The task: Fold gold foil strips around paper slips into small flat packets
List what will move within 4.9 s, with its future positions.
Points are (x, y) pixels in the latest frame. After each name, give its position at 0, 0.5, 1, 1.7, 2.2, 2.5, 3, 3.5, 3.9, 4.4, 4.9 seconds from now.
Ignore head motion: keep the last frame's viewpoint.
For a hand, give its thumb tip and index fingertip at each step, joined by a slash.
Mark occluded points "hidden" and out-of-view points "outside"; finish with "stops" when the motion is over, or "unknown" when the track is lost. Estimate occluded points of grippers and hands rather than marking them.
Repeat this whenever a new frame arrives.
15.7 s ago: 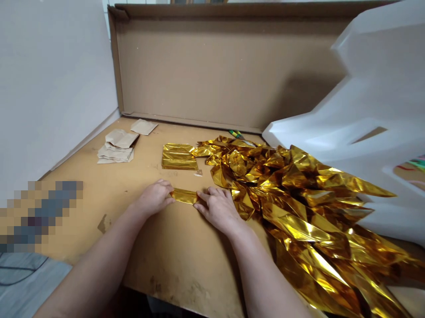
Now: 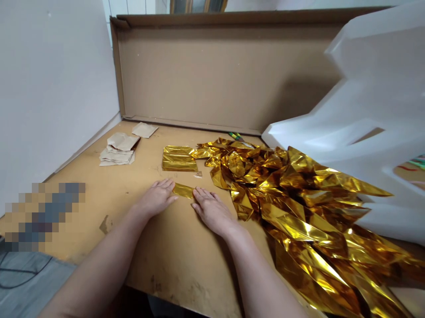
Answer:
left hand: (175, 196)/(174, 185) (184, 201)/(184, 189) (183, 200)/(184, 189) (173, 191)/(175, 188) (174, 188)/(173, 191) (174, 188)/(172, 191) (171, 188)/(171, 189) (171, 191)/(171, 190) (170, 193)/(170, 191) (176, 190)/(179, 190) (181, 191)/(181, 195)
right hand: (194, 203)/(191, 191) (191, 202)/(190, 189) (189, 203)/(185, 190) (198, 198)/(191, 194) (196, 192)/(194, 196) (196, 191)/(193, 194) (193, 193)/(193, 194) (194, 198)/(194, 199) (196, 198)/(196, 201) (192, 191)/(194, 197) (189, 191)/(191, 197)

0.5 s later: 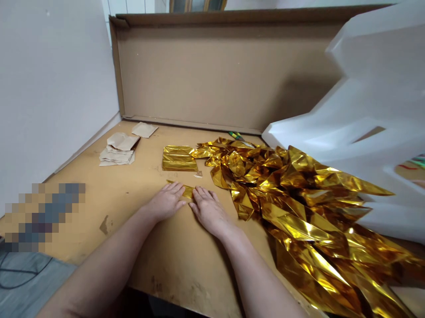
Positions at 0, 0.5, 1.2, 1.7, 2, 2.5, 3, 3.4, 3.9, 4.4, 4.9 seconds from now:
left hand: (184, 201)/(184, 189) (183, 200)/(184, 189) (173, 191)/(175, 188) (174, 188)/(173, 191) (174, 188)/(172, 191) (172, 188)/(172, 189) (172, 191)/(171, 189) (170, 192)/(171, 191) (177, 190)/(179, 190) (181, 191)/(181, 195) (171, 184)/(173, 187)
right hand: (191, 202)/(190, 189) (189, 202)/(185, 189) (198, 198)/(191, 194) (197, 192)/(195, 196) (196, 191)/(194, 193) (193, 193)/(193, 194) (194, 198)/(195, 199) (196, 198)/(197, 201) (192, 191)/(194, 197) (190, 191)/(191, 197) (197, 188)/(194, 192)

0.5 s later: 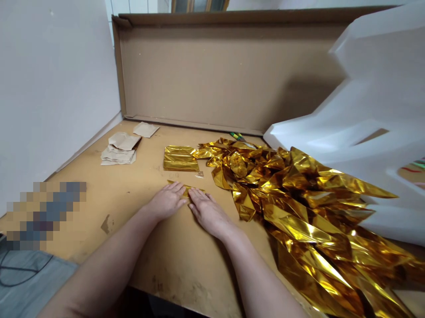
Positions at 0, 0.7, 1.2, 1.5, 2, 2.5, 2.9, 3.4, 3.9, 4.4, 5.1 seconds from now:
folded gold foil strip: (187, 190) (185, 191) (185, 191) (185, 196) (183, 196) (183, 198) (184, 199) (186, 194) (187, 194) (186, 189) (186, 185)
left hand: (184, 200)/(185, 189) (174, 191)/(176, 188) (176, 188)/(174, 191) (175, 188)/(173, 191) (173, 188)/(173, 189) (173, 191)/(172, 190) (172, 193)/(172, 191) (178, 190)/(180, 190) (182, 191)/(183, 195) (172, 184)/(175, 188) (169, 182)/(173, 182)
right hand: (190, 203)/(187, 190) (199, 198)/(192, 194) (198, 192)/(196, 196) (197, 192)/(195, 194) (194, 194)/(194, 194) (195, 198)/(196, 199) (197, 199)/(198, 202) (194, 191)/(195, 197) (191, 191)/(192, 197) (198, 188)/(196, 192) (201, 188)/(197, 184)

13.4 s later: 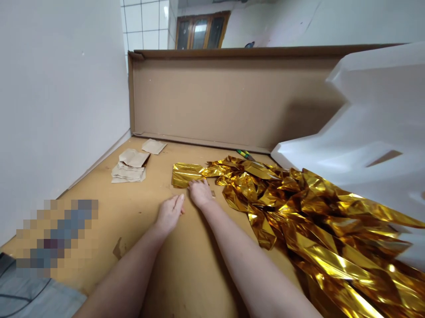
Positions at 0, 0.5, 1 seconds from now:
left hand: (181, 195)/(185, 205) (182, 195)/(185, 205) (175, 188)/(180, 197)

